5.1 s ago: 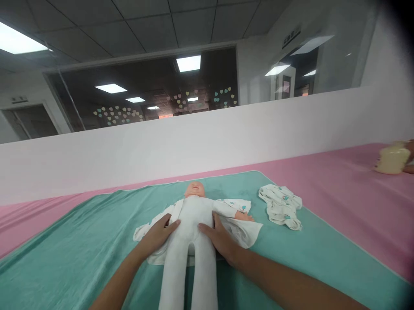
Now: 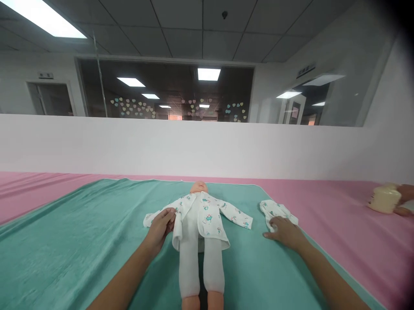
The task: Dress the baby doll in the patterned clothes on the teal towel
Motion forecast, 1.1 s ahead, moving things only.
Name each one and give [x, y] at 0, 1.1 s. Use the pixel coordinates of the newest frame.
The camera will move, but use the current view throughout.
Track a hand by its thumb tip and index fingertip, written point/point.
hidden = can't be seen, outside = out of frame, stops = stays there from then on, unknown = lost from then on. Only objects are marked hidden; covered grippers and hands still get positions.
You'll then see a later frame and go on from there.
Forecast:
right hand: [270, 233]/[272, 226] [346, 157]/[318, 123]

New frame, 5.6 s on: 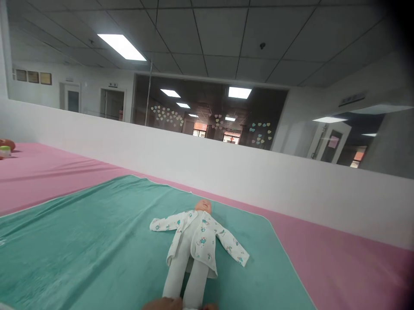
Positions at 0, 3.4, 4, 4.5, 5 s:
patterned baby pants: hidden [193, 265] [192, 268] [197, 273] [194, 271]

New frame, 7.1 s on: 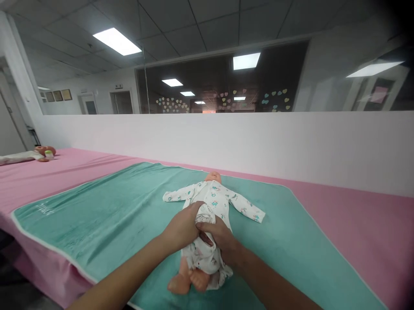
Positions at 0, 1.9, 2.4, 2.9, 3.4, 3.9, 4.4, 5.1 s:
patterned baby pants: [206, 250] [187, 257] [189, 247] [194, 256] [197, 244] stops
right hand: [199, 226]/[202, 227] [188, 249]/[181, 239] [189, 255]/[182, 227] [190, 248]/[189, 236] [207, 213]/[208, 201] [209, 182]/[212, 184] [258, 198]/[255, 200] [229, 219]/[226, 204]

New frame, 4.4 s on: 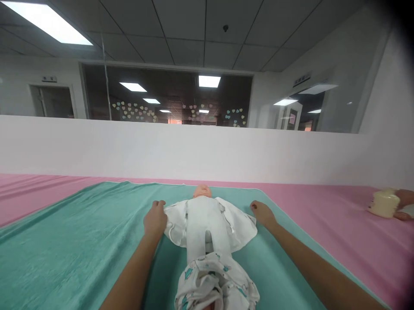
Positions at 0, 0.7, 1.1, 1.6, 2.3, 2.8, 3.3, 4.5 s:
patterned baby pants: [215, 283] [215, 283] [215, 283] [221, 283] [234, 275] [222, 266] [215, 264] [221, 260]
left hand: [161, 212]/[166, 205] [171, 233]/[182, 224] [194, 241]/[197, 240] [218, 277]/[217, 279] [228, 290]/[227, 289] [200, 261]/[200, 254] [187, 250]/[188, 248] [199, 237]/[201, 229]
right hand: [252, 206]/[249, 209] [233, 235]/[226, 219] [234, 265]/[240, 272] [234, 274]/[241, 281] [243, 253]/[241, 250] [237, 256]/[243, 253] [238, 242]/[249, 245] [239, 236]/[233, 231]

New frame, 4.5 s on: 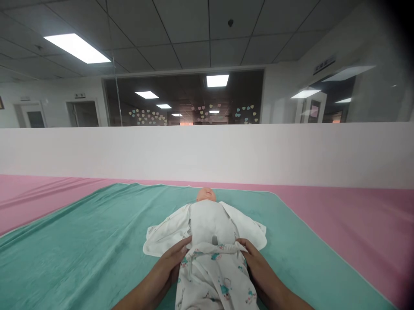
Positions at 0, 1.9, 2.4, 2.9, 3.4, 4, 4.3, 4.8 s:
patterned baby pants: [215, 277] hidden hidden [217, 260] [216, 253] [214, 251] [215, 251] [216, 267]

